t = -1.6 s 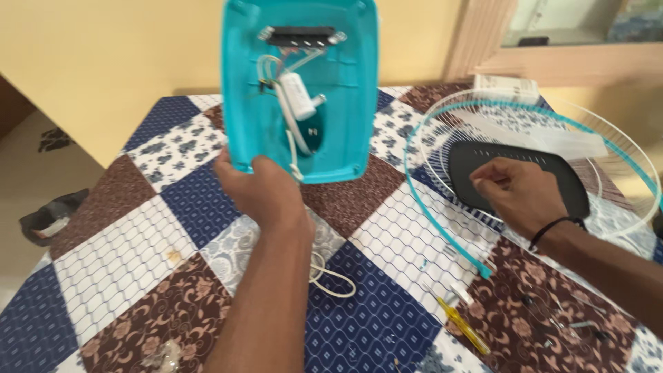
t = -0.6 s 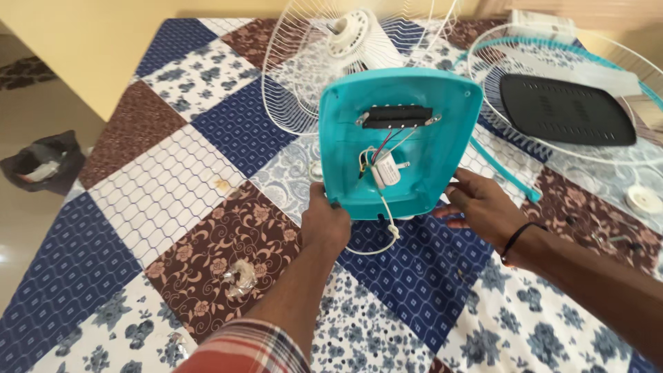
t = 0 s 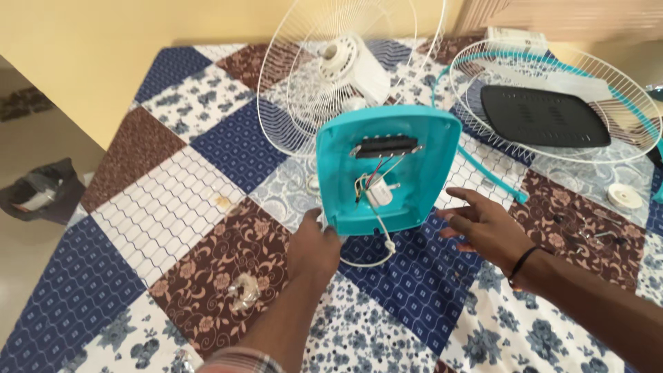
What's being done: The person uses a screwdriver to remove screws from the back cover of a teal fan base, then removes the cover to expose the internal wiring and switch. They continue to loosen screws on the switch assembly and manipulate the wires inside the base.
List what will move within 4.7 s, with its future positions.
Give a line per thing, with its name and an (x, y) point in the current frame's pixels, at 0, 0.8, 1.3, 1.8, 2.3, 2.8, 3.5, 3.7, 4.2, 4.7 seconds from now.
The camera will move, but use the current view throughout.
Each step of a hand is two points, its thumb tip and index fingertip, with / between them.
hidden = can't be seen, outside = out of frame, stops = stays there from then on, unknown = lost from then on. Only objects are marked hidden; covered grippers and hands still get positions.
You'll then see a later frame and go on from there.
yellow screwdriver: (501, 234) (501, 234) (501, 234) (492, 227) (548, 203) (580, 121) (542, 138) (532, 143) (508, 109) (474, 118)
left hand: (329, 226)/(316, 209) (466, 254)/(462, 239) (509, 274)/(519, 246) (501, 262)/(508, 250) (539, 223)/(556, 209) (575, 130)/(593, 112) (548, 141)/(571, 94) (535, 143)/(555, 97) (505, 108)/(522, 59) (380, 155)/(372, 110)
right hand: (447, 215)/(447, 192) (579, 226)/(570, 215) (645, 239)/(636, 226) (643, 227)/(627, 211) (598, 198)/(586, 189) (606, 97)/(571, 113) (534, 137)/(509, 134) (525, 140)/(505, 147) (524, 123)/(508, 117) (487, 133)/(476, 126)

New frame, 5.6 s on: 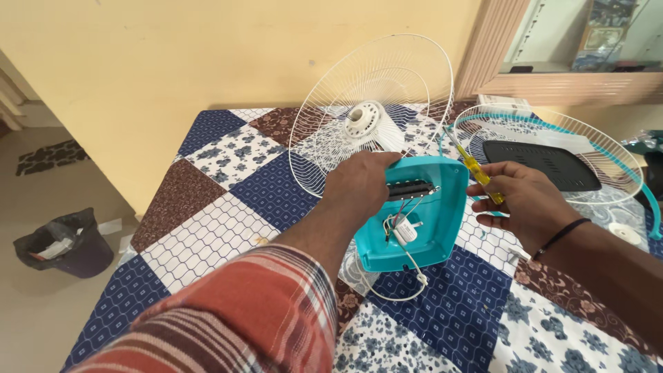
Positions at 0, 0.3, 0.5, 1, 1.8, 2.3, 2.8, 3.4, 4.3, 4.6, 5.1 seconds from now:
table fan with teal base: (410, 205) (411, 204) (410, 200) (409, 200) (419, 205) (423, 212) (422, 211) stops
yellow screwdriver: (476, 170) (466, 170) (460, 168) (467, 192) (475, 202) (474, 217) (473, 211) (460, 215) (453, 217) (455, 217) (456, 212)
left hand: (378, 184)/(398, 156) (387, 181)/(396, 162) (390, 174)/(395, 156) (373, 182)/(393, 149) (416, 194)/(411, 141) (422, 210)/(412, 154) (427, 201)/(411, 163) (413, 195)/(414, 158) stops
right hand: (486, 181)/(478, 176) (477, 179)/(468, 175) (477, 177)/(466, 174) (481, 206)/(472, 200) (485, 216)/(478, 216) (483, 227)/(481, 232) (492, 212)/(474, 221) (472, 223)/(459, 226) (465, 221)/(443, 226) (466, 217)/(446, 226) (458, 209)/(455, 207)

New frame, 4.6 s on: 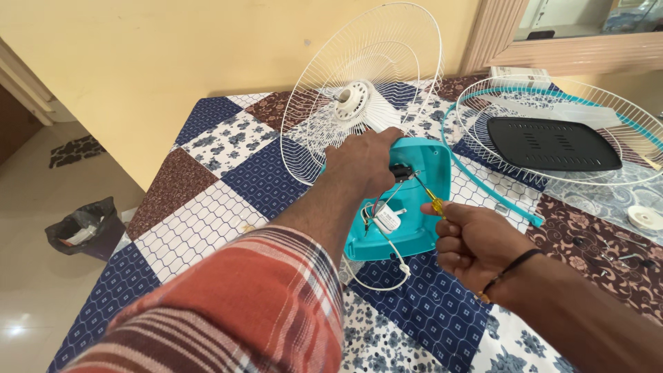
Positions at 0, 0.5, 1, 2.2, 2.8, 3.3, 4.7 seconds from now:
yellow screwdriver: (437, 204) (437, 199) (444, 196) (440, 202) (436, 200) (438, 191) (440, 202)
right hand: (449, 204)/(429, 214) (439, 196)/(437, 194) (447, 206)/(446, 189) (453, 205)/(432, 215) (447, 206)/(432, 214) (450, 205)/(453, 200) (451, 200)/(431, 214)

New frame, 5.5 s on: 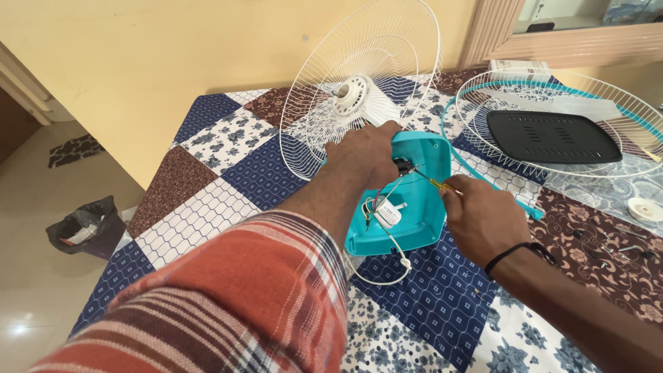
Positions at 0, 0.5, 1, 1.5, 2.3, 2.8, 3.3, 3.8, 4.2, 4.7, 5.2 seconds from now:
left hand: (389, 175)/(397, 136) (395, 175)/(395, 135) (391, 178)/(396, 133) (391, 180)/(396, 135) (391, 178)/(396, 133) (391, 180)/(398, 135) (399, 182)/(397, 135) (398, 182)/(398, 135) (398, 183)/(398, 135) (393, 175)/(399, 137) (385, 182)/(380, 117)
right hand: (444, 186)/(444, 183) (449, 198)/(447, 184) (456, 199)/(433, 208) (456, 200)/(430, 208) (448, 196)/(431, 205) (447, 201)/(452, 190) (454, 198)/(435, 208) (457, 199)/(438, 210) (455, 196)/(434, 207) (444, 182)/(445, 182) (450, 198)/(451, 184)

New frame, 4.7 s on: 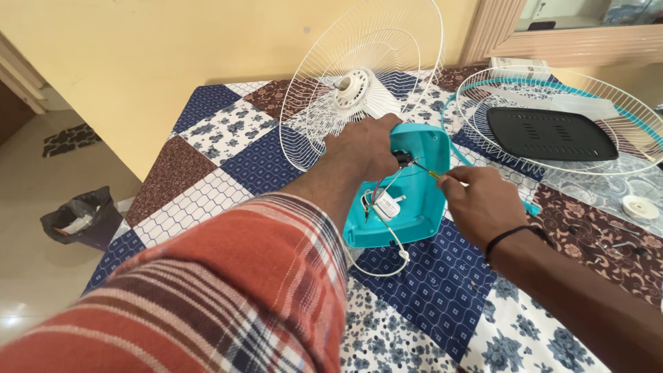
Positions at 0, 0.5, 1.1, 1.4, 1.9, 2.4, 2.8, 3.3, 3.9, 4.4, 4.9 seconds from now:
table fan with teal base: (400, 180) (397, 178) (384, 180) (383, 180) (386, 179) (385, 178) (392, 179) (392, 179) (396, 178) (387, 177) (391, 180)
yellow screwdriver: (437, 177) (447, 183) (450, 199) (441, 198) (442, 192) (443, 195) (442, 193) (437, 192) (437, 179) (469, 196) (443, 197)
left hand: (390, 168)/(397, 130) (382, 175)/(378, 109) (335, 158)/(303, 185) (356, 201)/(312, 199) (348, 227)/(311, 211) (360, 200)/(299, 184) (377, 193)/(348, 178) (384, 167)/(374, 99) (385, 193)/(399, 120) (372, 185)/(361, 184) (381, 169)/(354, 173)
right hand: (441, 174)/(441, 175) (446, 191)/(447, 177) (464, 200)/(442, 212) (455, 193)/(431, 212) (457, 190)/(431, 207) (456, 193)/(432, 207) (457, 194)/(432, 206) (450, 194)/(429, 207) (445, 196)/(456, 189) (479, 203)/(462, 209) (457, 189)/(434, 210)

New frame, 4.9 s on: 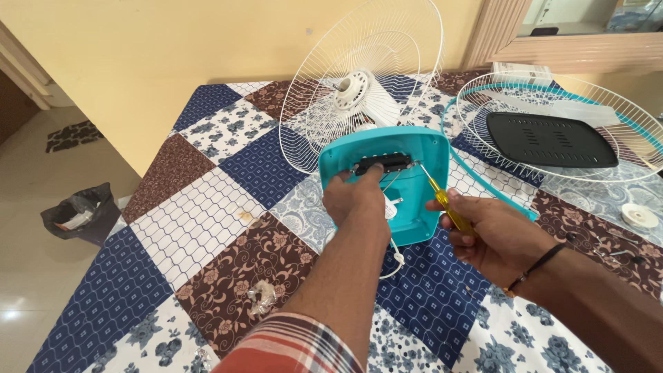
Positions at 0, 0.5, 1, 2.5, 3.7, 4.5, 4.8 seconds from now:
left hand: (381, 170)/(354, 173) (385, 164)/(378, 173) (384, 164)/(381, 175) (411, 159)/(415, 174) (394, 155)/(406, 165) (394, 160)/(405, 166) (396, 160)/(407, 164)
right hand: (456, 192)/(432, 212) (453, 203)/(430, 215) (451, 200)/(429, 214) (460, 198)/(438, 213) (446, 201)/(427, 211) (450, 207)/(432, 217) (446, 203)/(430, 212)

